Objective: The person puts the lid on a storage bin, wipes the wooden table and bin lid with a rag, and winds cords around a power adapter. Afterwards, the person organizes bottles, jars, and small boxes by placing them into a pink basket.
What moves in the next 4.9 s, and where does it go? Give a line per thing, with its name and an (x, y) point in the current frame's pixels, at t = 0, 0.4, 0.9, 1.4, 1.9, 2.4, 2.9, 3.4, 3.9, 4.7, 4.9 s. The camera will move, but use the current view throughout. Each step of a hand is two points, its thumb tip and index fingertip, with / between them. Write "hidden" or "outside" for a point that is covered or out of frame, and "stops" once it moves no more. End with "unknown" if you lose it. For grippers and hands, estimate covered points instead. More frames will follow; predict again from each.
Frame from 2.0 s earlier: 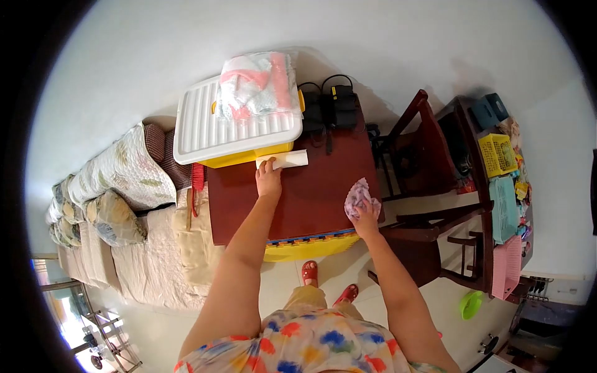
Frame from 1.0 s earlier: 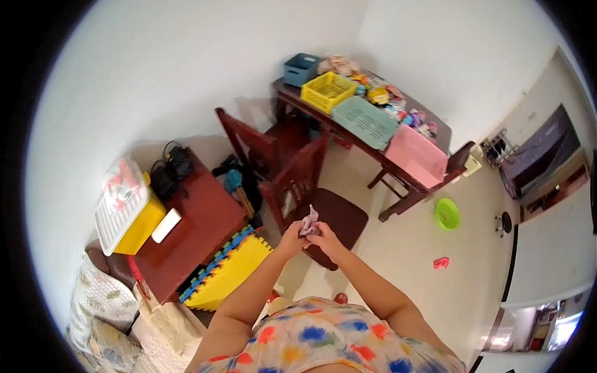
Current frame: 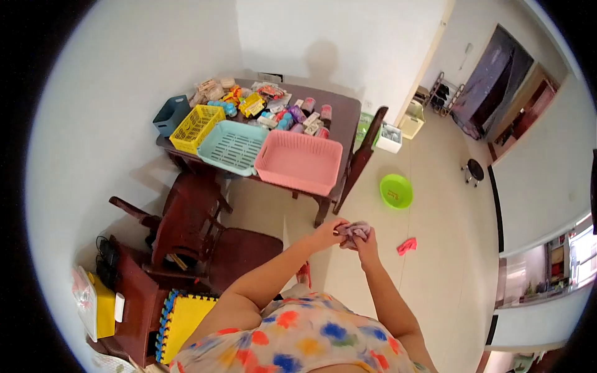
lilac cleaning rag: (354, 233) (350, 184) (344, 127) (342, 115) stops
pink plastic basket: (298, 162) (298, 162) (300, 159) (297, 171) (313, 167) (315, 159) stops
pink can with white lid: hidden (296, 129) (296, 129) (296, 129) (296, 129) (296, 129) (296, 129) (294, 118) (278, 143) (282, 143) (283, 146)
pink can with white lid: hidden (321, 135) (321, 135) (321, 135) (321, 135) (318, 137) (317, 145) (322, 148) (323, 124) (297, 154) (298, 154)
left hand: (344, 238)/(347, 224) (321, 166)/(321, 160) (282, 163)/(274, 157) (287, 186)/(277, 181) (289, 170)/(287, 169) (288, 140)/(286, 134) (291, 135)/(288, 130) (295, 119)/(282, 114) (280, 143)/(264, 143) (286, 151)/(276, 136) (287, 155)/(276, 141)
right hand: (354, 235)/(356, 228) (352, 181)/(354, 174) (349, 121)/(350, 116) (330, 139)/(328, 137) (334, 142)/(330, 143) (318, 132)/(323, 127) (314, 137)/(327, 135) (319, 138)/(332, 138) (321, 126)/(326, 110) (299, 155)/(299, 138) (301, 154)/(299, 136)

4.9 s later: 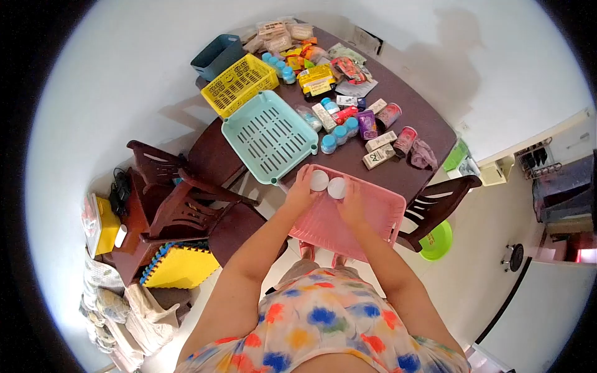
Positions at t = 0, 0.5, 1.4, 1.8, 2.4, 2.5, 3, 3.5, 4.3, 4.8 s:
pink plastic basket: (346, 214) (348, 214) (387, 203) (387, 202) (388, 203) (385, 202) (372, 196) stops
pink can with white lid: (318, 182) (319, 179) (346, 194) (347, 193) (350, 194) (347, 193) (335, 186) stops
pink can with white lid: (337, 189) (353, 184) stops
pink can with white lid: (388, 116) (388, 116) (388, 116) (388, 116) (388, 116) (388, 116) (388, 116) (388, 116) (400, 109) (378, 149)
pink can with white lid: (405, 141) (405, 141) (405, 141) (405, 141) (405, 141) (405, 141) (405, 141) (399, 143) (401, 144) (430, 127)
dark wooden chair: (433, 207) (433, 207) (442, 204) (448, 201) (459, 200) stops
left hand: (319, 193)/(313, 167) (324, 191)/(314, 163) (351, 200)/(333, 182) (353, 200)/(334, 183) (356, 201)/(338, 181) (354, 202)/(336, 181) (334, 194)/(322, 172) (398, 133)/(396, 118) (407, 116)/(403, 92) (389, 159)/(371, 130)
right hand: (337, 201)/(346, 177) (359, 196)/(366, 176) (461, 204)/(465, 190) (476, 205)/(480, 187) (445, 190)/(452, 177) (429, 186)/(432, 178) (421, 152)/(421, 150) (401, 130)/(409, 135) (403, 130)/(408, 136) (435, 123)/(441, 121)

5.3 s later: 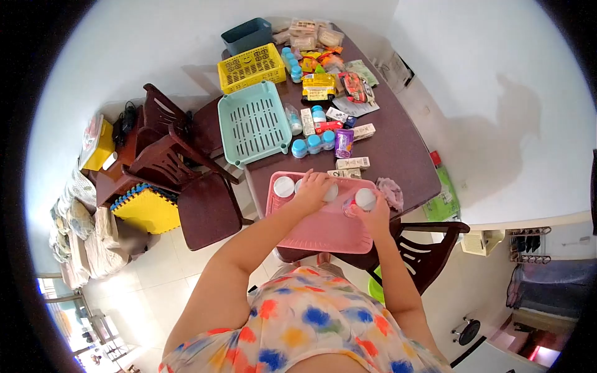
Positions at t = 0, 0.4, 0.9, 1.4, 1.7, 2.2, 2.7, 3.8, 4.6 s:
pink can with white lid: (362, 201) (346, 196) stops
purple cup: (343, 144) (343, 144) (343, 144) (343, 144) (343, 144) (344, 140) (374, 164) (375, 207) (358, 207)
pack of blue-capped bottles: (313, 145) (313, 145) (313, 145) (313, 145) (313, 145) (313, 145) (317, 143) (311, 184) (303, 225)
left hand: (326, 203)/(336, 181) (320, 203)/(328, 177) (309, 201)/(308, 169) (326, 203)/(325, 176) (340, 191)/(336, 169) (328, 177)/(326, 162) (318, 151)/(319, 134) (302, 204)/(297, 177) (294, 239)/(300, 217)
right hand: (355, 208)/(373, 191) (341, 200)/(355, 187) (332, 200)/(348, 189) (360, 198)/(362, 195) (353, 146)/(361, 141) (339, 136)/(354, 126) (370, 166)/(387, 154) (367, 214)/(389, 196) (356, 216)/(367, 198)

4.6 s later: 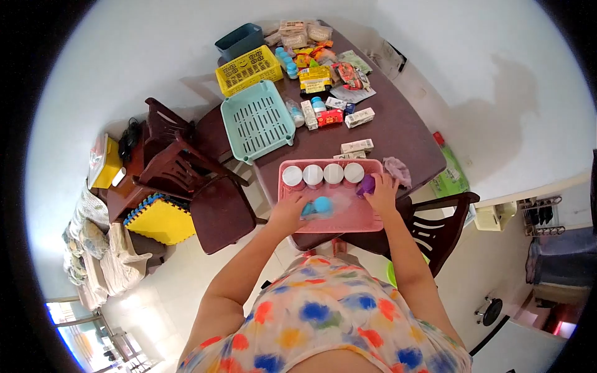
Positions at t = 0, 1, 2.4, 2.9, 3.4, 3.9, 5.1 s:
pack of blue-capped bottles: (314, 207) (318, 194) (310, 195) stops
white A2 milk carton: (350, 156) (350, 156) (352, 162) (354, 130) (365, 168) (362, 194) (356, 198)
white A2 milk carton: (356, 146) (356, 146) (363, 145) (393, 138) (379, 168) (385, 189) (369, 168)
left hand: (307, 221)/(311, 198) (308, 201)/(312, 188) (339, 169)/(337, 161) (354, 137)/(348, 124) (368, 179)/(363, 162) (367, 202)/(360, 186) (361, 206)/(354, 192)
right hand: (366, 195)/(374, 175) (367, 197)/(371, 179) (372, 151)/(373, 140) (399, 148)/(400, 147) (379, 180)/(384, 168) (384, 191)/(394, 174) (367, 175)/(374, 156)

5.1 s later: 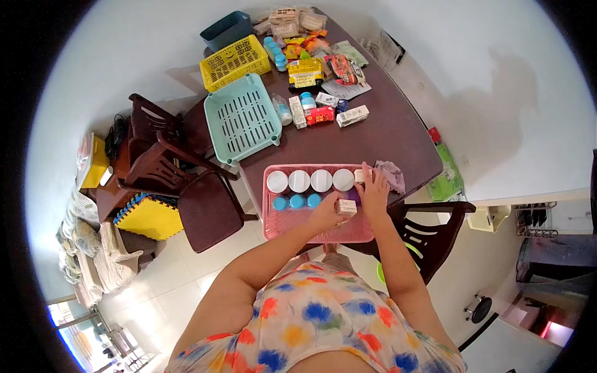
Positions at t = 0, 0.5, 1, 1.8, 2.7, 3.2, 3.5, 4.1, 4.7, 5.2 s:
white A2 milk carton: (345, 209) (339, 213) (333, 217) (339, 205) (340, 198) stops
left hand: (350, 218)/(343, 202) (341, 222)/(337, 209) (332, 223)/(333, 211) (335, 212)/(343, 198) (340, 205)/(336, 191) (340, 208)/(339, 191) (330, 184)/(329, 173) (305, 124)/(304, 104) (305, 125)/(306, 92) (301, 130)/(273, 89)
right hand: (358, 184)/(366, 165) (358, 185)/(365, 170) (354, 215)/(354, 196) (358, 209)/(359, 193) (353, 210)/(361, 194) (351, 210)/(361, 195) (372, 184)/(378, 173) (354, 123)/(348, 106) (352, 118)/(349, 107) (361, 114)/(369, 105)

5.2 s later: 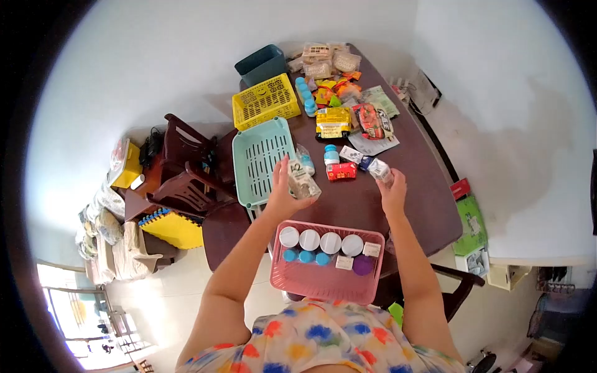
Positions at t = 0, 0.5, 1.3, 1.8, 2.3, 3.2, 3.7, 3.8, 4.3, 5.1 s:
white A2 milk carton: (302, 180) (300, 272) (292, 295) (340, 292) (341, 286) (348, 290) (352, 284) stops
white A2 milk carton: (380, 172) (332, 263) (337, 301) (364, 296) (360, 291) (362, 287) (364, 285) stops
left hand: (311, 198)/(286, 156) (301, 270)/(299, 238) (299, 292)/(298, 276) (341, 293)/(348, 287) (343, 289)/(343, 272) (347, 295)/(349, 277) (350, 286)/(353, 277) (350, 283)/(353, 272) (340, 279)/(341, 272) (320, 214)/(316, 203)
right hand: (379, 180)/(389, 170) (342, 261)/(332, 252) (341, 307)/(353, 298) (366, 302)/(378, 290) (357, 297)/(367, 282) (366, 293)/(370, 282) (365, 292)/(370, 280) (365, 293)/(371, 281) (377, 287)/(378, 277) (363, 222)/(364, 209)

